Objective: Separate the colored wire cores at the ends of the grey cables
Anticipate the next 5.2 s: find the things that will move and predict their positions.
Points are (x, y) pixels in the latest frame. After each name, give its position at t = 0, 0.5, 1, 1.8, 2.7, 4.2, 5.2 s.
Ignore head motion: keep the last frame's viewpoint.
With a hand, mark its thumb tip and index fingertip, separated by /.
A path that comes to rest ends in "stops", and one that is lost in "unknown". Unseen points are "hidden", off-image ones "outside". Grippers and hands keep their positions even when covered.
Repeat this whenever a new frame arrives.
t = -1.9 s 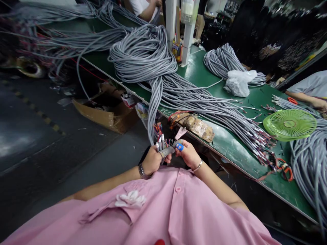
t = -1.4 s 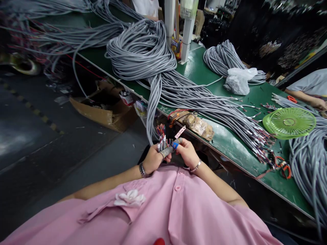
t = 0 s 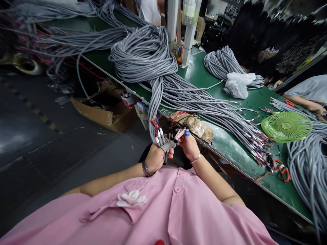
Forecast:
bunch of grey cables with colored wire ends: (160, 139) (161, 140) (159, 139) (157, 142) (161, 137) (154, 144) (158, 147)
left hand: (172, 144)/(174, 145) (173, 145)/(173, 147) (172, 143)/(173, 146) (170, 146)/(171, 148) (173, 140)/(172, 141) (166, 147)/(174, 146) (168, 150)/(166, 154)
right hand: (187, 130)/(179, 134) (187, 129)/(179, 133) (188, 130)/(178, 133) (190, 129)/(178, 134) (187, 128)/(179, 130) (180, 150)/(178, 152) (170, 150)/(172, 149)

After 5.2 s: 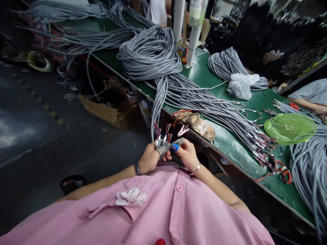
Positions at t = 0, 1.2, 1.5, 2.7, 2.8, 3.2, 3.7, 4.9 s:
bunch of grey cables with colored wire ends: (161, 142) (163, 142) (160, 141) (167, 137) (167, 137) (167, 137) (166, 139) (164, 139)
left hand: (171, 145)/(169, 149) (171, 148)/(168, 152) (170, 146)/(169, 148) (177, 142)/(175, 145) (177, 142)/(176, 145) (177, 142)/(176, 145) (176, 145)/(174, 148) (174, 144)/(173, 148)
right hand: (173, 145)/(175, 145) (171, 143)/(173, 143) (174, 142)/(175, 143) (190, 127)/(180, 132) (189, 127)/(180, 131) (188, 126)/(181, 129) (191, 127)/(181, 130) (188, 127)/(181, 129)

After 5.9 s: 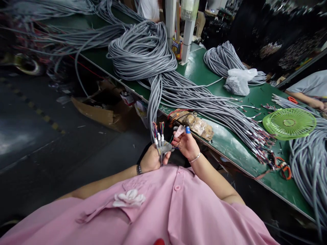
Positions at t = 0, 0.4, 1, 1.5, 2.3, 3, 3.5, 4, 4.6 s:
bunch of grey cables with colored wire ends: (159, 141) (159, 139) (159, 144) (167, 151) (164, 147) (157, 143) (155, 142) (154, 142) (161, 138)
left hand: (170, 145)/(169, 149) (170, 143)/(170, 145) (171, 147)/(169, 150) (175, 159)/(171, 161) (174, 154)/(173, 158) (168, 148)/(169, 151) (166, 147)/(168, 149) (166, 147)/(167, 150) (172, 143)/(173, 146)
right hand: (187, 127)/(178, 130) (185, 128)/(178, 129) (184, 133)/(175, 140) (173, 152)/(173, 151) (172, 147)/(174, 148) (168, 143)/(170, 144) (169, 143)/(171, 145) (170, 143)/(170, 143) (185, 130)/(177, 134)

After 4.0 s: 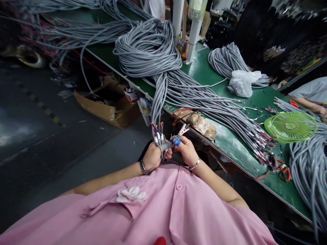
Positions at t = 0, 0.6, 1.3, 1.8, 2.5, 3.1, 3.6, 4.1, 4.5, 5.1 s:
bunch of grey cables with colored wire ends: (159, 140) (166, 136) (166, 137) (168, 137) (164, 138) (166, 137) (165, 136) (164, 139) (164, 137) (165, 137)
left hand: (170, 144)/(171, 147) (177, 141)/(177, 144) (177, 143)/(177, 146) (178, 143)/(178, 147) (175, 144)/(176, 146) (177, 141)/(177, 144) (177, 141)/(177, 143) (176, 144)/(177, 146) (176, 141)/(177, 143) (177, 141)/(176, 142)
right hand: (175, 140)/(174, 141) (190, 129)/(181, 133) (190, 126)/(182, 129) (190, 126)/(183, 129) (189, 128)/(182, 129) (189, 128)/(184, 129) (188, 128)/(183, 128) (190, 127)/(183, 129) (188, 128)/(184, 131) (190, 125)/(185, 128)

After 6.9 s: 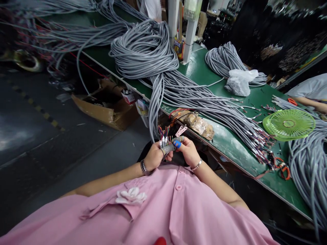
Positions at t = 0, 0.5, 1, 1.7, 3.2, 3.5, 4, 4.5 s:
bunch of grey cables with colored wire ends: (165, 142) (164, 142) (163, 138) (166, 138) (161, 139) stops
left hand: (173, 146)/(173, 152) (173, 146)/(173, 151) (173, 143)/(174, 147) (176, 143)/(176, 146) (172, 143)/(173, 148) (173, 141)/(174, 146) (173, 139)/(173, 143) (172, 142)/(173, 146)
right hand: (175, 143)/(175, 143) (175, 142)/(176, 143) (190, 129)/(180, 134) (188, 126)/(180, 131) (188, 127)/(179, 130) (185, 129)/(179, 131) (188, 126)/(179, 129) (189, 126)/(179, 130)

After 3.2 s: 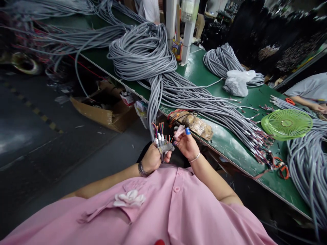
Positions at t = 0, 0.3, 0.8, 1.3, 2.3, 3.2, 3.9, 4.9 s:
right hand: (187, 128)/(178, 131) (183, 130)/(177, 132) (186, 127)/(177, 130) (188, 126)/(178, 131) (185, 126)/(179, 130) (184, 128)/(177, 130) (184, 134)/(175, 137) (181, 137)/(178, 141)

